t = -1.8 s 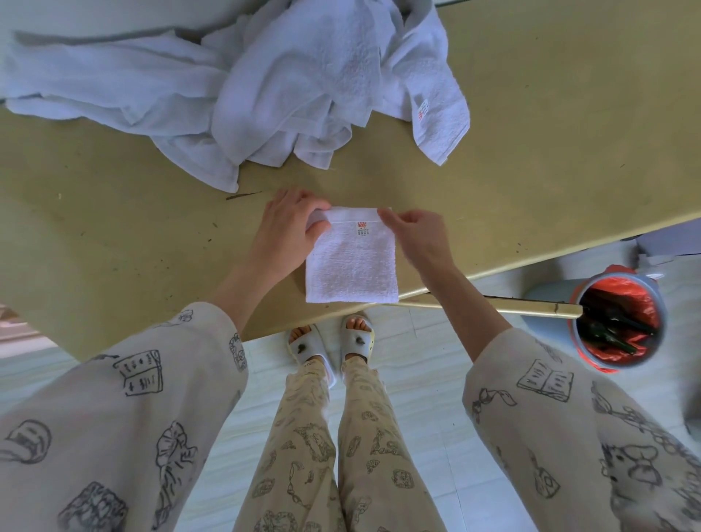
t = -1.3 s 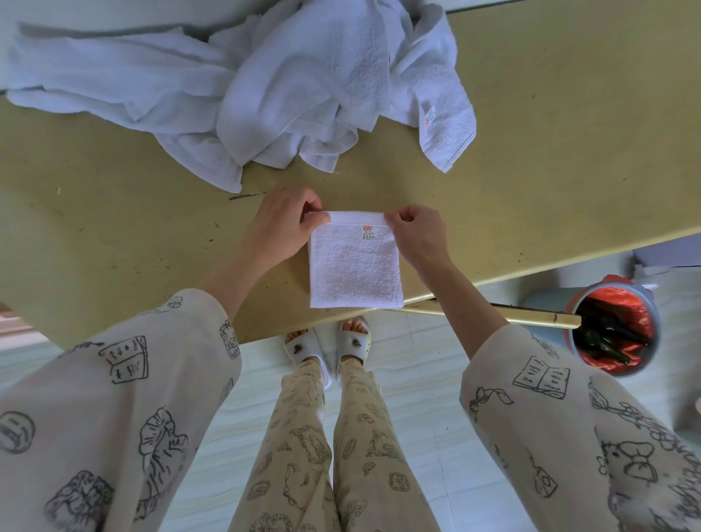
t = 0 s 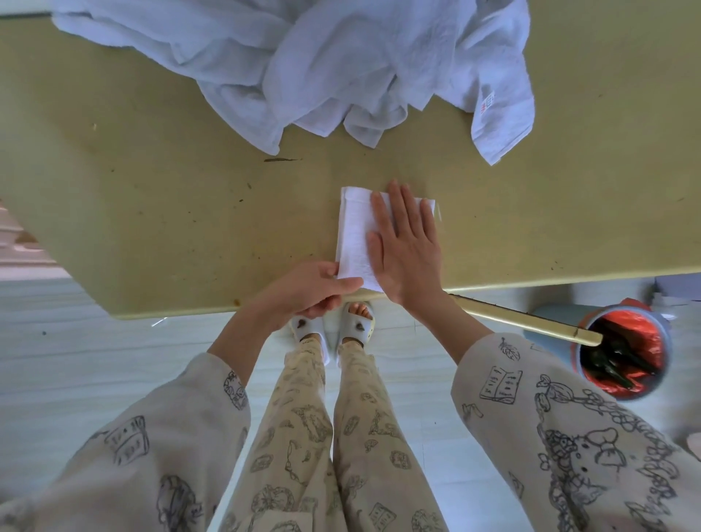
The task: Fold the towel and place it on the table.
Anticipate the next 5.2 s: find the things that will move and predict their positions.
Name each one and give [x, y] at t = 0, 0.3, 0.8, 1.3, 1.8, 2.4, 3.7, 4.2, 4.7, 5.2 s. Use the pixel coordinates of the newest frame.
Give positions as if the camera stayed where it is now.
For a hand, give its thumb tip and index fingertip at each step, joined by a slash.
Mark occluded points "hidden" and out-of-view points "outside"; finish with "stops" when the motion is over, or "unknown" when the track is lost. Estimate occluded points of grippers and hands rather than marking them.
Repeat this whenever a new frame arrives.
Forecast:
small white towel with logo: [378, 241] [377, 243] [381, 240] [372, 248] [343, 281] outside hidden hidden outside outside
left hand: [364, 281]/[355, 291] [351, 265]/[335, 293] [356, 243]/[357, 207] [342, 245]/[346, 213] [254, 296]/[266, 278] outside outside outside outside outside
right hand: [375, 227]/[381, 192] [373, 227]/[381, 192] [372, 228]/[379, 192] [384, 225]/[385, 207] [366, 246]/[380, 253] [141, 462]/[131, 473] outside outside outside outside

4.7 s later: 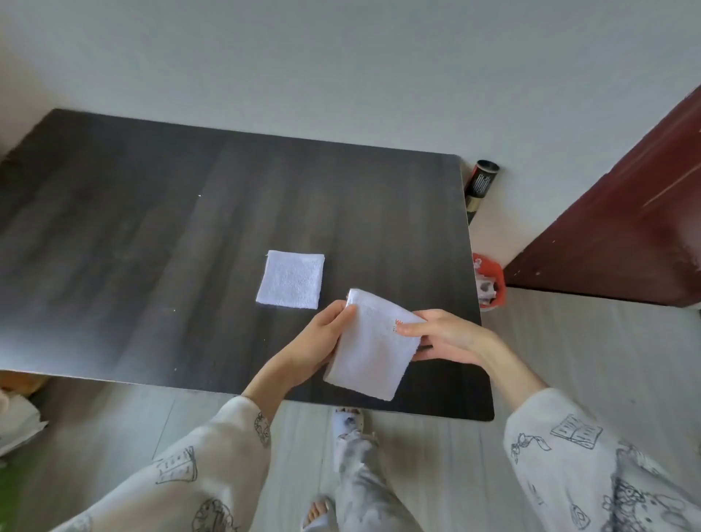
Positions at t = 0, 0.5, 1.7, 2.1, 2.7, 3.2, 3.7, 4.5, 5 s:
small white towel with logo: [373, 344] [385, 264] [407, 303] hidden hidden hidden hidden hidden hidden
left hand: [356, 304]/[364, 318] [358, 260]/[365, 264] [485, 437]/[491, 442] outside outside outside outside outside unknown
right hand: [392, 330]/[387, 329] [399, 273]/[398, 272] [591, 531]/[574, 524] outside outside unknown

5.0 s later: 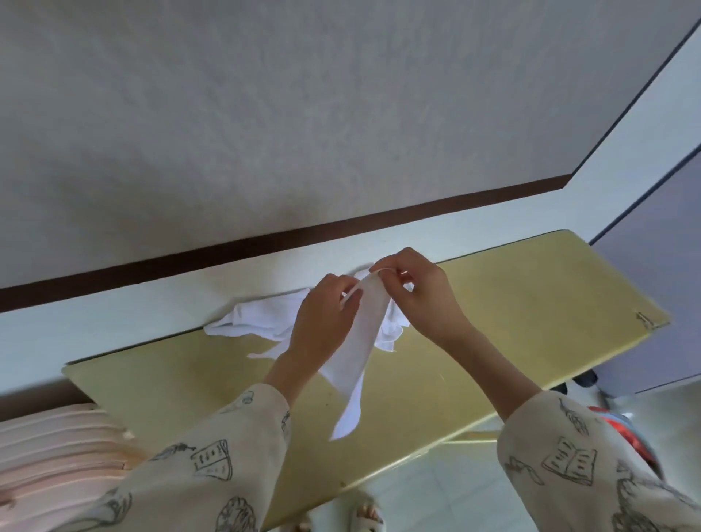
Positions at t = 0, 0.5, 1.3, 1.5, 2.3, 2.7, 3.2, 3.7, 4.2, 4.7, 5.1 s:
small white towel with logo: [359, 340] [314, 322] [317, 417] [314, 411] stops
left hand: [358, 285]/[356, 280] [255, 315]/[249, 320] [262, 453]/[261, 457] [258, 418]/[257, 420] [250, 393]/[250, 397] [251, 393]/[249, 394] [249, 392]/[244, 394] [292, 414]/[296, 399] [295, 419]/[281, 394] [294, 415]/[279, 392] [260, 416]/[248, 399]
right hand: [386, 270]/[373, 274] [384, 263]/[373, 266] [383, 406]/[379, 409] [369, 378]/[368, 380] [357, 360]/[357, 362] [355, 359]/[358, 364] [354, 360]/[357, 362] [323, 402]/[317, 385] [326, 408]/[332, 377] [333, 401]/[337, 370] [335, 399]/[341, 369]

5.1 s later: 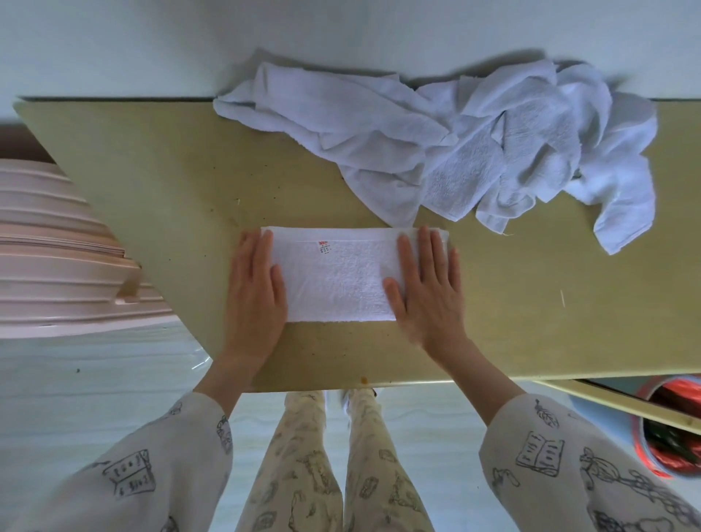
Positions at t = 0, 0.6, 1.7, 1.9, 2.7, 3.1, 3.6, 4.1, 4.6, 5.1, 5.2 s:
small white towel with logo: [350, 274] [354, 273] [399, 270] [403, 270] [402, 276] [402, 277] [404, 277] [399, 275] stops
left hand: [275, 264]/[264, 234] [277, 254]/[257, 258] [428, 241]/[422, 251] [443, 250]/[439, 246] [384, 331]/[382, 305] [354, 316]/[363, 307] [354, 319]/[368, 287] [367, 295]/[378, 260] [357, 318]/[337, 261] [390, 245]/[386, 230] [388, 249]/[383, 233]
right hand: [389, 275]/[410, 235] [333, 286]/[343, 246] [450, 263]/[434, 264] [450, 258]/[434, 275] [437, 271]/[441, 283] [434, 272]/[433, 280] [433, 269]/[450, 243] [406, 277]/[420, 244] stops

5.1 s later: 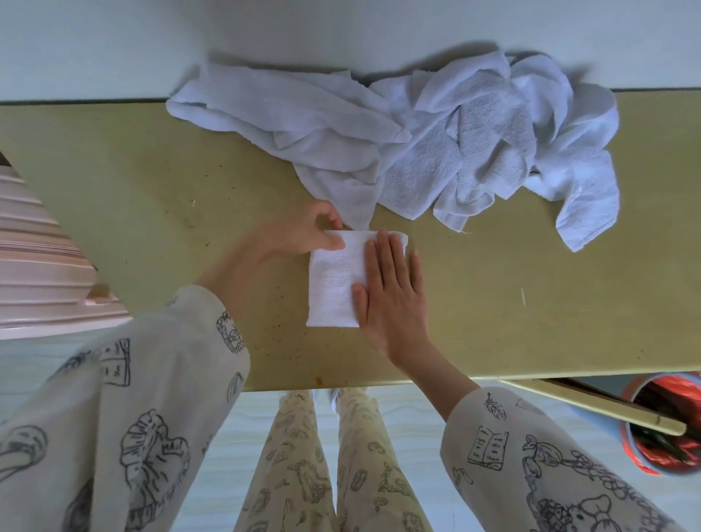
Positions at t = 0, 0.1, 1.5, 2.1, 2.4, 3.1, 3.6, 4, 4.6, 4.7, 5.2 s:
small white towel with logo: [353, 279] [353, 279] [337, 291] [341, 294] [335, 304] [311, 318] outside hidden hidden hidden hidden
left hand: [345, 245]/[342, 230] [343, 249]/[340, 233] [329, 305]/[315, 266] [321, 315]/[308, 281] [303, 331]/[305, 302] [214, 376]/[212, 337] outside outside outside unknown
right hand: [359, 278]/[378, 243] [360, 278]/[377, 243] [347, 290]/[349, 248] [394, 273]/[402, 260] [360, 280]/[385, 275] [316, 302]/[328, 307] outside unknown

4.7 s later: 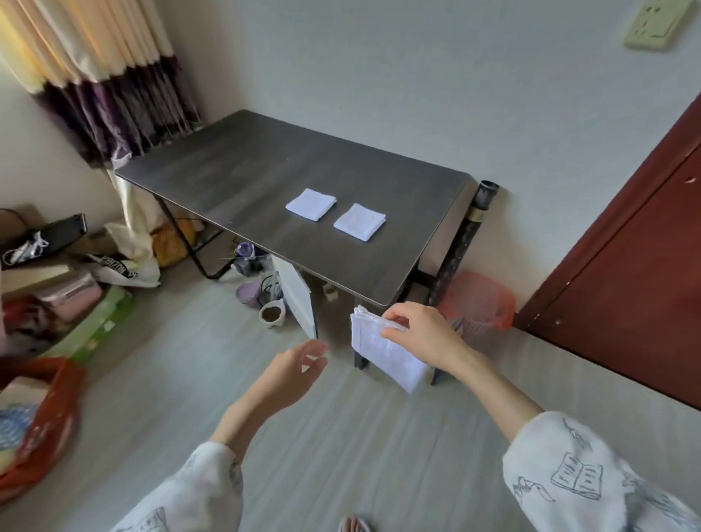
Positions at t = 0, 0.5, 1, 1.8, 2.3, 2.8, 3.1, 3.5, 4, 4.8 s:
small white towel with logo: [388, 348] [327, 230] [340, 203] [360, 220] [359, 223] [359, 222] [358, 216] [358, 216] hidden hidden
left hand: [324, 357]/[329, 344] [325, 209]/[331, 221] [339, 180]/[344, 190] [356, 198]/[355, 208] [354, 203]/[353, 211] [351, 206]/[349, 210] [354, 196]/[358, 197] [422, 261]/[427, 267] outside unknown
right hand: [383, 328]/[380, 326] [333, 219]/[334, 218] [355, 200]/[357, 208] [382, 215]/[380, 222] [380, 220]/[379, 226] [380, 219]/[379, 225] [388, 224]/[390, 233] [452, 293]/[448, 299] outside unknown

